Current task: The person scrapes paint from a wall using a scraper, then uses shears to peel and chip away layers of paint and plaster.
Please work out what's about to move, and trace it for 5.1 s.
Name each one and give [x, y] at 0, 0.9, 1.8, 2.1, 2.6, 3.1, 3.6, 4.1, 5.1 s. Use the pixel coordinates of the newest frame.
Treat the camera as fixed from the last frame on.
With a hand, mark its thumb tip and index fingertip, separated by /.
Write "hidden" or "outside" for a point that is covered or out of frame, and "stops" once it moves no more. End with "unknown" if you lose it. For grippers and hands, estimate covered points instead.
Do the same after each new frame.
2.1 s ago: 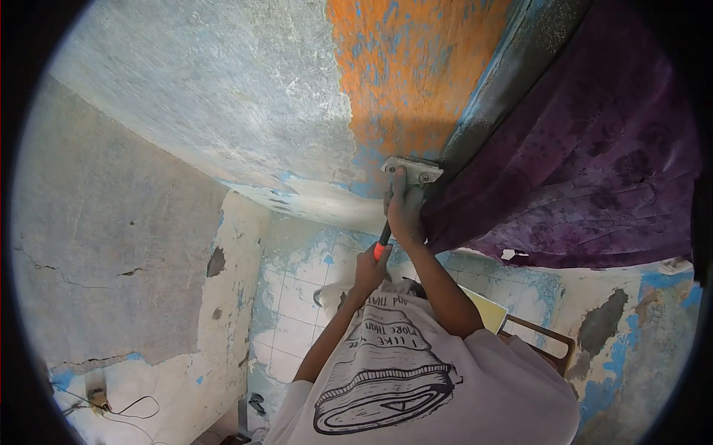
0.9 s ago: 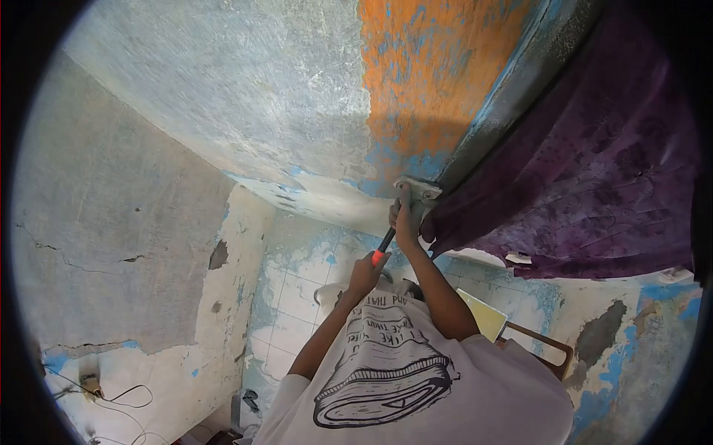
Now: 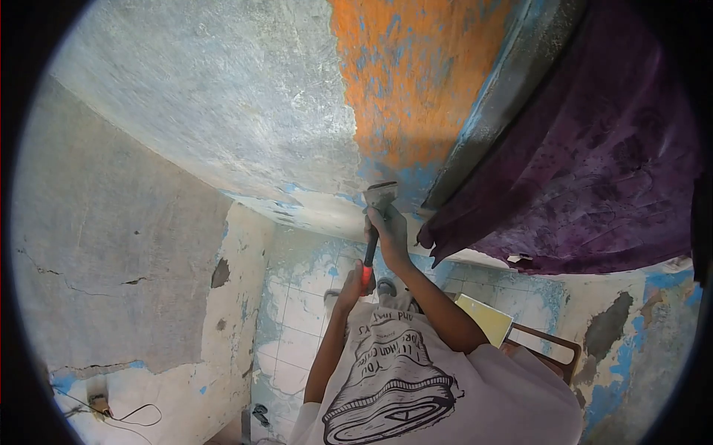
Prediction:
paint scraper with black and orange handle: [374, 231] [380, 219] [376, 221] [377, 226] [372, 236] [367, 227] [360, 220] [367, 233] [370, 224]
left hand: [358, 260]/[368, 285] [367, 260]/[366, 282] [361, 258]/[359, 273] [365, 258]/[362, 277] [364, 267]/[366, 291] [360, 257]/[357, 275] [356, 249]/[353, 268] [361, 259]/[354, 278] [363, 255]/[367, 264]
right hand: [372, 211]/[368, 213] [374, 193]/[377, 199] [373, 187]/[374, 198] [373, 195]/[374, 208] [364, 210]/[370, 222] [356, 199]/[364, 213] [348, 191]/[356, 203] [359, 204]/[368, 217] [358, 200]/[366, 209]

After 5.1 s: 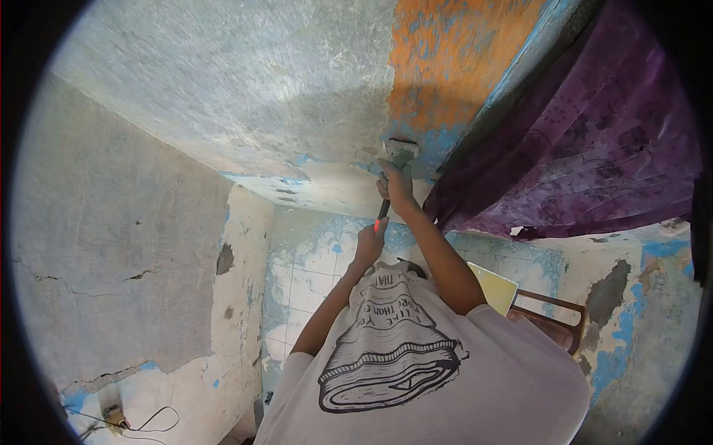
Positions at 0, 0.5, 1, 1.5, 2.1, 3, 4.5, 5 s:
paint scraper with black and orange handle: [390, 189] [387, 200] [390, 202] [398, 202] [405, 200] [391, 190] [444, 222] [434, 202]
left hand: [383, 222]/[385, 231] [384, 235]/[373, 251] [387, 232]/[381, 256] [384, 235]/[376, 241] [391, 235]/[382, 245] [400, 233]/[391, 247] [418, 194]/[395, 194] [412, 177]/[396, 176]
right hand: [380, 165]/[387, 173] [377, 172]/[387, 184] [384, 175]/[391, 185] [402, 171]/[398, 188] [418, 169]/[407, 186] [386, 195]/[385, 206] [458, 236]/[445, 222] [458, 233]/[450, 210]

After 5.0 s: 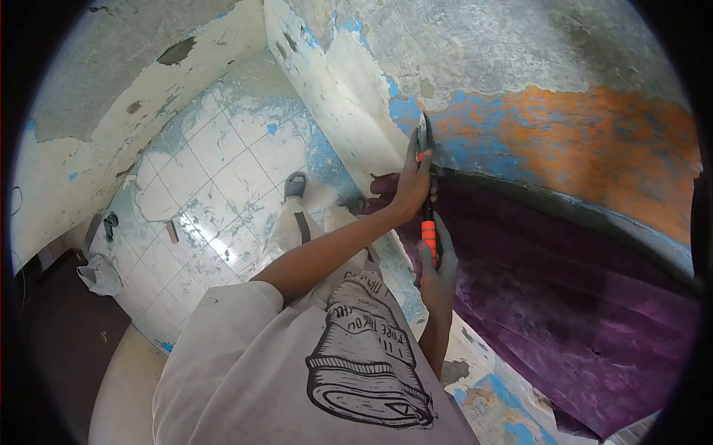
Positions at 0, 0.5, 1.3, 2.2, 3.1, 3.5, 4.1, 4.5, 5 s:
paint scraper with black and orange handle: [427, 195] [416, 187] [419, 200] [408, 189] [415, 191] [411, 185] [409, 189] [400, 177] [401, 182]
left hand: [433, 154]/[415, 134] [422, 146]/[405, 126] [429, 156]/[414, 136] [416, 145]/[405, 128] [424, 146]/[412, 131] [413, 142]/[401, 130] [418, 147]/[405, 132] [402, 140]/[393, 126] [410, 144]/[399, 129]
right hand: [422, 247]/[434, 218] [416, 235]/[425, 204] [413, 242]/[423, 215] [396, 228]/[408, 201] [408, 229]/[414, 208] [409, 218]/[410, 199] [400, 223]/[406, 199] [394, 204]/[399, 185] [391, 213]/[402, 193]

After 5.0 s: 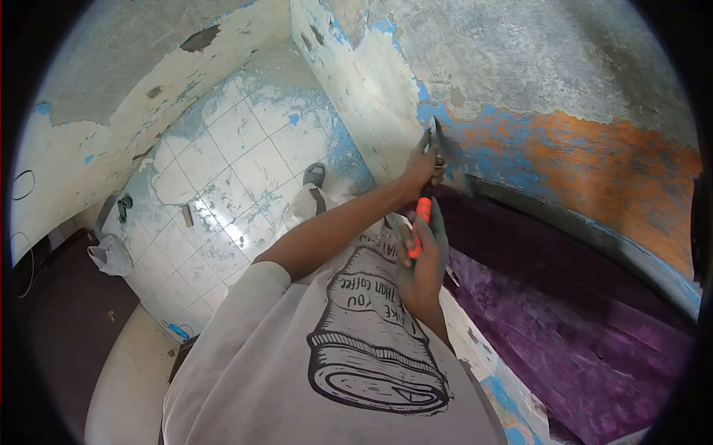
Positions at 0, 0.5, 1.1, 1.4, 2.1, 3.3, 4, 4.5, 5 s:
paint scraper with black and orange handle: [427, 187] [420, 181] [433, 192] [428, 188] [428, 190] [430, 191] [429, 192] [441, 204] [431, 198]
left hand: [437, 149]/[426, 133] [430, 140]/[425, 126] [443, 162]/[429, 142] [440, 160]/[429, 142] [438, 162]/[433, 147] [443, 161]/[438, 152] [441, 162]/[432, 146] [457, 168]/[447, 148] [445, 166]/[432, 140]
right hand: [419, 218]/[428, 198] [413, 209]/[417, 188] [429, 228]/[436, 207] [419, 218]/[426, 195] [419, 218]/[422, 197] [431, 223]/[433, 203] [424, 223]/[424, 207] [431, 240]/[436, 216] [425, 228]/[424, 213]

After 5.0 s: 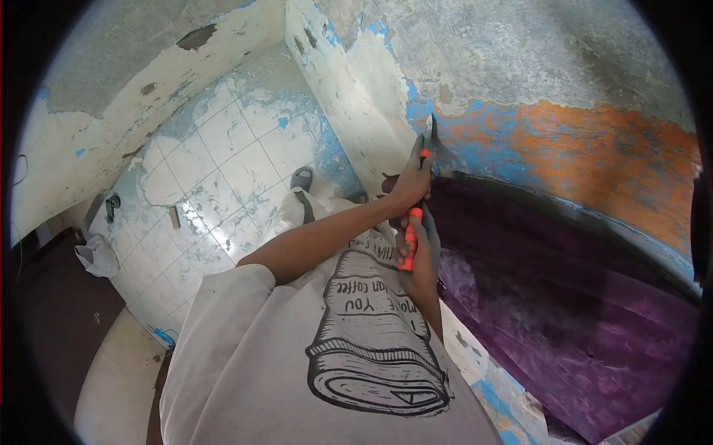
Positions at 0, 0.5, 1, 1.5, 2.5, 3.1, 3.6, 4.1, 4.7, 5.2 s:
paint scraper with black and orange handle: [420, 191] [430, 204] [426, 198] [425, 195] [426, 191] [424, 189] [413, 181] [402, 154] [360, 174] [399, 168]
left hand: [434, 161]/[421, 136] [442, 173]/[431, 144] [439, 169]/[427, 140] [439, 164]/[427, 137] [443, 160]/[429, 137] [441, 156]/[432, 136] [423, 142]/[411, 123] [416, 142]/[401, 117] [344, 199]/[336, 191] [380, 197]/[373, 198]
right hand: [415, 220]/[413, 206] [424, 231]/[426, 215] [421, 227]/[424, 209] [421, 223]/[424, 205] [420, 220]/[427, 199] [415, 220]/[424, 198] [414, 214]/[412, 198] [405, 157]/[397, 143] [391, 141]/[372, 156] [424, 136]/[404, 148]

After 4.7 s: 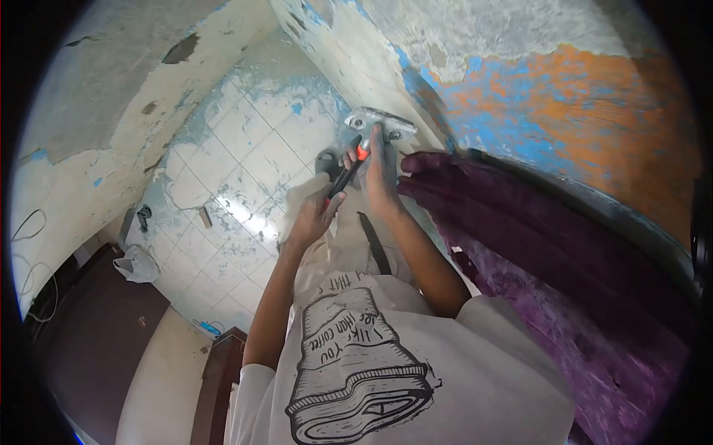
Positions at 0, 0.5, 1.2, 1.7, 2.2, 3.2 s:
paint scraper with black and orange handle: [353, 167] [401, 152] stops
left hand: [342, 195]/[335, 185] [383, 187]/[379, 187] [377, 204]/[380, 207] [381, 209]/[380, 210] [385, 212]/[385, 217] [384, 209]/[383, 217]
right hand: [378, 125]/[359, 146] [423, 111]/[403, 128] [425, 106]/[418, 114] stops

